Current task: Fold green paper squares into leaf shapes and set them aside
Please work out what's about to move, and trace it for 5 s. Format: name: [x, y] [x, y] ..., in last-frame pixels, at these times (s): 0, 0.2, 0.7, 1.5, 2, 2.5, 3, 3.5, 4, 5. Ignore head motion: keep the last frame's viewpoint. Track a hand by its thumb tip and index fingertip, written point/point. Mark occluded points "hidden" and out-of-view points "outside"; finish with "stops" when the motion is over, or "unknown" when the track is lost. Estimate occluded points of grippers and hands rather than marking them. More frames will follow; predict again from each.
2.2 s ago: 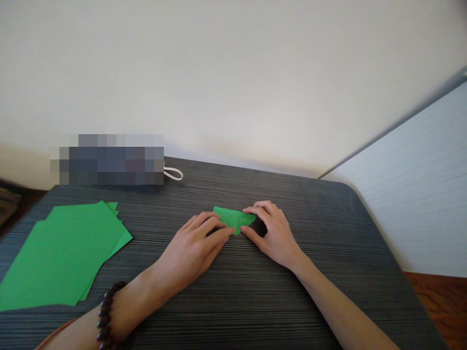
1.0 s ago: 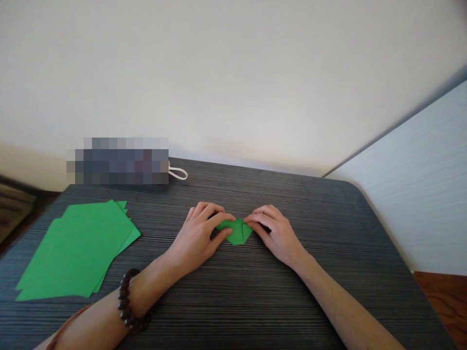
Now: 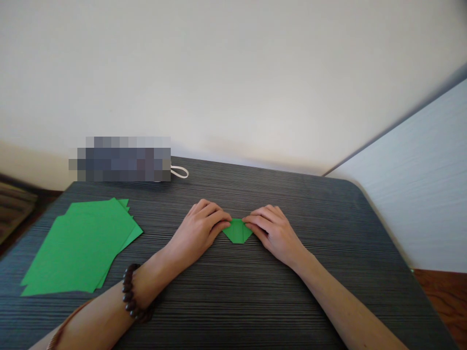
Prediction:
folded green paper: [237, 230] [238, 231] [238, 230] [238, 230] [237, 231] [237, 235] [238, 236] [237, 239] [240, 239] [235, 245]
left hand: [230, 224]/[232, 222] [228, 224]/[233, 219] [223, 237]/[232, 226] [218, 241]/[232, 225] [222, 238]/[227, 227] [226, 234]/[234, 222] [229, 236]/[234, 231] [226, 233]/[234, 228] [215, 238]/[230, 228] [221, 236]/[232, 238]
right hand: [248, 225]/[242, 222] [250, 225]/[244, 221] [255, 232]/[244, 226] [257, 237]/[245, 225] [259, 234]/[249, 228] [250, 235]/[245, 228] [249, 238]/[247, 230] [246, 236]/[243, 235] [249, 234]/[247, 233] [258, 243]/[239, 240]

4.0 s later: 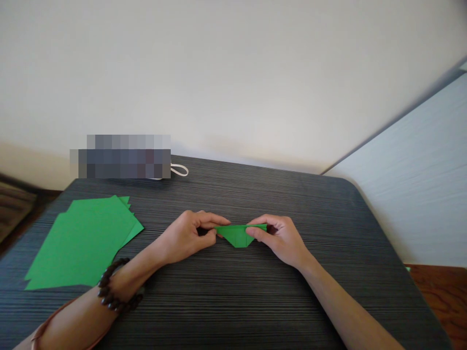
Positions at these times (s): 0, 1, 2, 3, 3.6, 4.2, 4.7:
folded green paper: [239, 234] [234, 241] [236, 238] [236, 220] stops
left hand: [214, 234]/[230, 225] [221, 232]/[231, 234] [215, 232]/[231, 229] [219, 234]/[230, 226] [220, 225]/[226, 222] [223, 221]/[223, 221] [220, 225]/[233, 228]
right hand: [248, 230]/[246, 229] [257, 239]/[238, 235] [259, 236]/[245, 234] [253, 230]/[245, 225] [252, 226]/[246, 220] [253, 226]/[243, 218] [253, 230]/[238, 230]

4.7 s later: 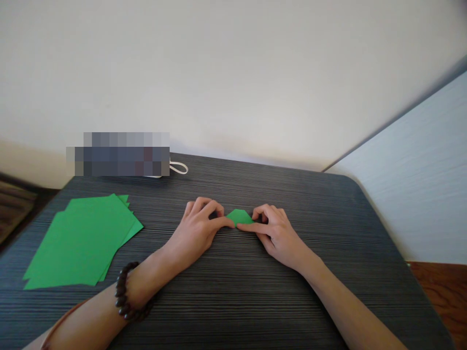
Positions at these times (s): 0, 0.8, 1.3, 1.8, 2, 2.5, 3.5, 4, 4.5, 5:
folded green paper: [239, 217] [240, 219] [238, 217] [247, 221] [244, 222] [244, 223] [240, 228] [239, 227] [242, 228] [244, 229]
left hand: [221, 223]/[234, 226] [226, 229]/[235, 223] [228, 228]/[236, 219] [243, 217]/[247, 214] [243, 224]/[247, 223] [230, 219]/[235, 217] [230, 222]/[233, 226] [226, 220]/[235, 220] [224, 219]/[234, 220] [221, 220]/[233, 222]
right hand: [254, 228]/[239, 228] [254, 231]/[247, 226] [252, 226]/[245, 220] [255, 223]/[251, 217] [254, 227]/[249, 224] [260, 228]/[253, 227] [259, 229]/[256, 234] [261, 228]/[253, 228] [264, 227]/[256, 231] [266, 227]/[260, 234]

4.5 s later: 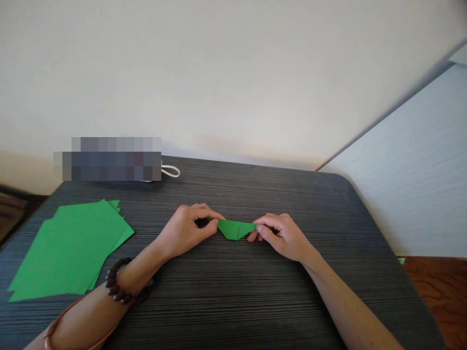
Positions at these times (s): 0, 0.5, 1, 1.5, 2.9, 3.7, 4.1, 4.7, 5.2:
folded green paper: [235, 229] [237, 231] [232, 232] [232, 231] [234, 218] [230, 228] [227, 229] [225, 231] [227, 234]
left hand: [217, 221]/[227, 222] [214, 223]/[226, 225] [210, 221]/[225, 225] [218, 223]/[225, 226] [224, 222]/[227, 224] [232, 234]/[233, 229] [232, 235]/[239, 223] [229, 233]/[240, 226] [229, 235]/[239, 229]
right hand: [257, 228]/[249, 233] [259, 228]/[253, 235] [258, 228]/[251, 236] [253, 229]/[249, 237] [252, 224]/[246, 224] [250, 228]/[249, 221] [250, 228]/[246, 221] [248, 228]/[245, 226] [249, 228]/[246, 227]

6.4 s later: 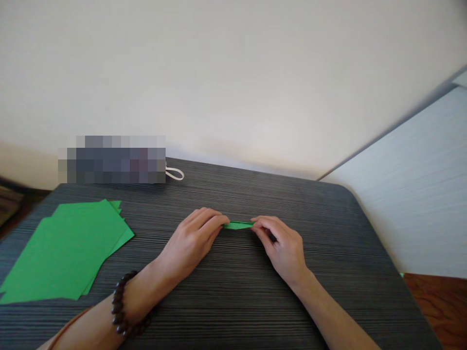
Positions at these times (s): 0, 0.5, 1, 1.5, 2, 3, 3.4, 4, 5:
folded green paper: [238, 226] [238, 223] [236, 234] [224, 242] [220, 241] [210, 265] [218, 244] [219, 246] [233, 237]
left hand: [221, 226]/[229, 224] [222, 226]/[227, 222] [234, 237]/[240, 231] [236, 241]/[242, 236] [235, 242]/[239, 244] [238, 254]/[233, 266] [237, 247]/[234, 255] [234, 248]/[236, 254] [236, 243]/[240, 227]
right hand: [257, 229]/[252, 228] [258, 228]/[255, 228] [246, 238]/[243, 239] [246, 241]/[250, 230] [243, 246]/[244, 243] [244, 264]/[236, 265] [240, 259]/[240, 250] [248, 253]/[242, 261] [249, 239]/[251, 240]

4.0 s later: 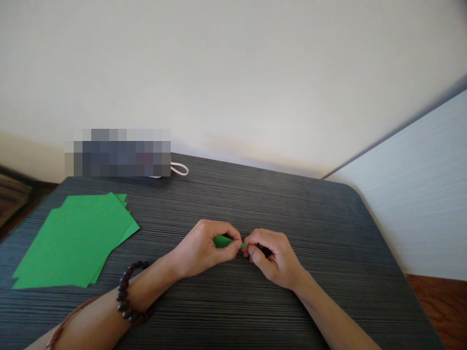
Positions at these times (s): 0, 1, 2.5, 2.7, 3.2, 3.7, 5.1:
folded green paper: [223, 241] [236, 232] [243, 229] [242, 229] [249, 233] [254, 232] [259, 237]
left hand: [238, 244]/[240, 249] [240, 239]/[244, 223] [234, 231]/[234, 227] [233, 229]/[235, 228] [232, 227]/[237, 228] [232, 228]/[234, 228] [238, 234]/[240, 238]
right hand: [251, 248]/[246, 256] [253, 235]/[255, 236] [253, 239]/[247, 236] [254, 239]/[248, 235] [251, 237]/[247, 233] [252, 235]/[250, 232] [247, 238]/[249, 231]

